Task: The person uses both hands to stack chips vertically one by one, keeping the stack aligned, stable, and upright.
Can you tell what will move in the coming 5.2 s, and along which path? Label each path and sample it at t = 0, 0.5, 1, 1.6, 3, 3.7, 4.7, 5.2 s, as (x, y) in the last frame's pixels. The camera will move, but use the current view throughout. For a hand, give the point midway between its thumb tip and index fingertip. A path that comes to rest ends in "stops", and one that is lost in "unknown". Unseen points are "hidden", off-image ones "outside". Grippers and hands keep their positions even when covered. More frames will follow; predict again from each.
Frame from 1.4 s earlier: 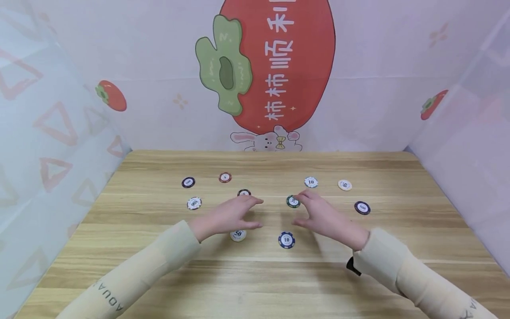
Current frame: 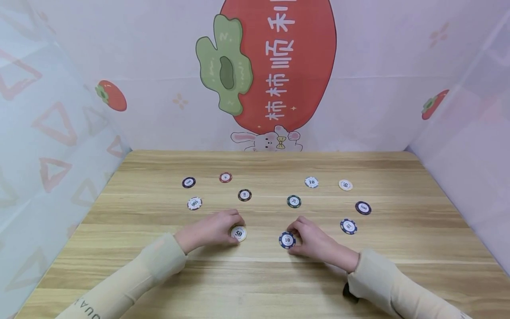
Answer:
cream 50 poker chip: (239, 234) (239, 234) (239, 234) (249, 234) (279, 240) (284, 240) stops
left hand: (238, 236) (237, 236) (236, 237) (247, 237) (275, 244) (279, 246) (274, 246) (257, 228)

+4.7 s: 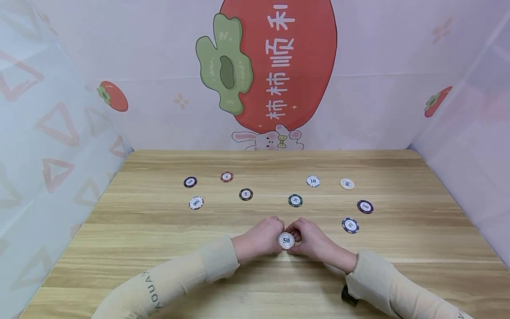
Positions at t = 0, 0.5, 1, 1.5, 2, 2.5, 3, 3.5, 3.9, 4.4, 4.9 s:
white 500 poker chip: (197, 203) (197, 203) (197, 203) (197, 203) (197, 203) (197, 202) (197, 203) (197, 205) (205, 209) (222, 219) (236, 228)
left hand: (276, 245) (258, 228) (231, 206) (211, 197) (197, 199) (194, 202) (192, 202) (193, 200) (202, 204) (218, 214) (233, 224)

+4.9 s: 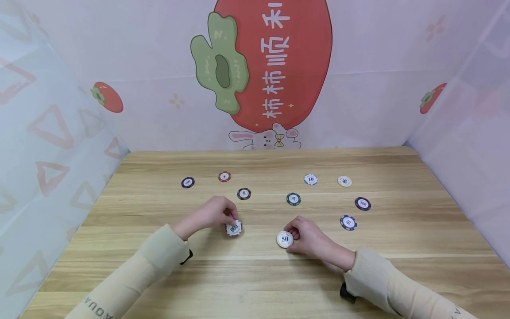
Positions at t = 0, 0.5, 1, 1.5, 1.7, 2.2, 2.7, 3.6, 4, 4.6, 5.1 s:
white 500 poker chip: (233, 228) (247, 234) (260, 237) (267, 237) (270, 236) (276, 237) (281, 238) stops
left hand: (231, 224) (243, 230) (254, 232) (261, 232) (263, 233) (268, 234) (273, 235) (277, 236) (278, 236) (268, 218) (253, 199)

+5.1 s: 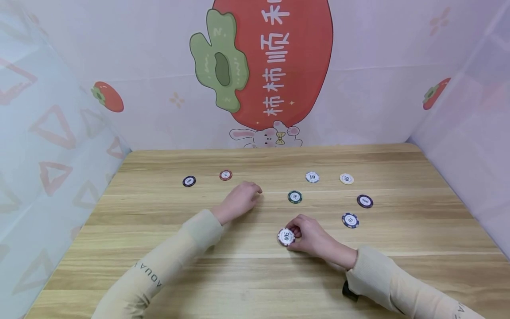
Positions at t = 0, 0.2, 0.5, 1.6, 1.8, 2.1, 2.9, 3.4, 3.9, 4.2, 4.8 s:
black 100 poker chip: (246, 192) (246, 192) (246, 192) (244, 194) (244, 196) (246, 199) (257, 213) (265, 220) (269, 228) (273, 232) (278, 232)
left hand: (254, 197) (250, 195) (247, 193) (241, 192) (241, 193) (243, 196) (256, 211) (264, 218) (270, 226) stops

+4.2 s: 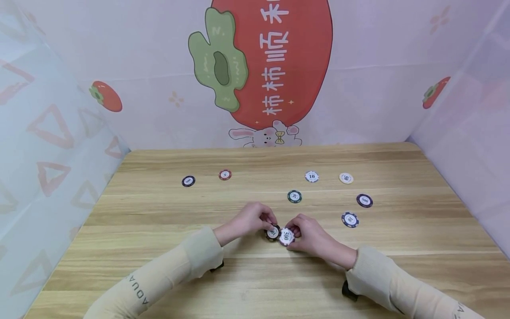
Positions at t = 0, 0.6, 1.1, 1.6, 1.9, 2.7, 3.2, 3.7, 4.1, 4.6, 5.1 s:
black 100 poker chip: (273, 232) (277, 232) (282, 234) (285, 235) stops
left hand: (272, 228) (271, 228) (275, 230) (278, 232) (279, 232) (279, 232) (270, 216) (250, 194) (239, 180) (229, 176) (226, 177)

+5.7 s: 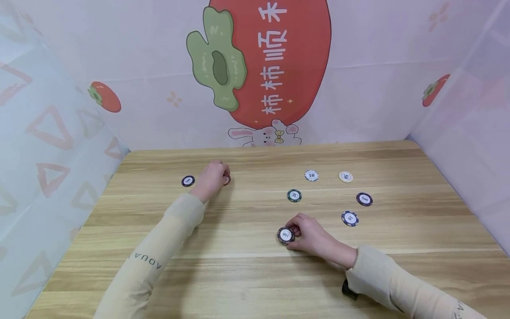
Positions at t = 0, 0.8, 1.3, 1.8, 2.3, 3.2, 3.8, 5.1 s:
red 5 poker chip: (226, 180) (242, 192) (252, 202) (261, 213) (270, 221) (279, 230) (283, 233) (285, 235)
left hand: (223, 178) (242, 191) (252, 201) (262, 209) (267, 216) (273, 226) (276, 230) (270, 223)

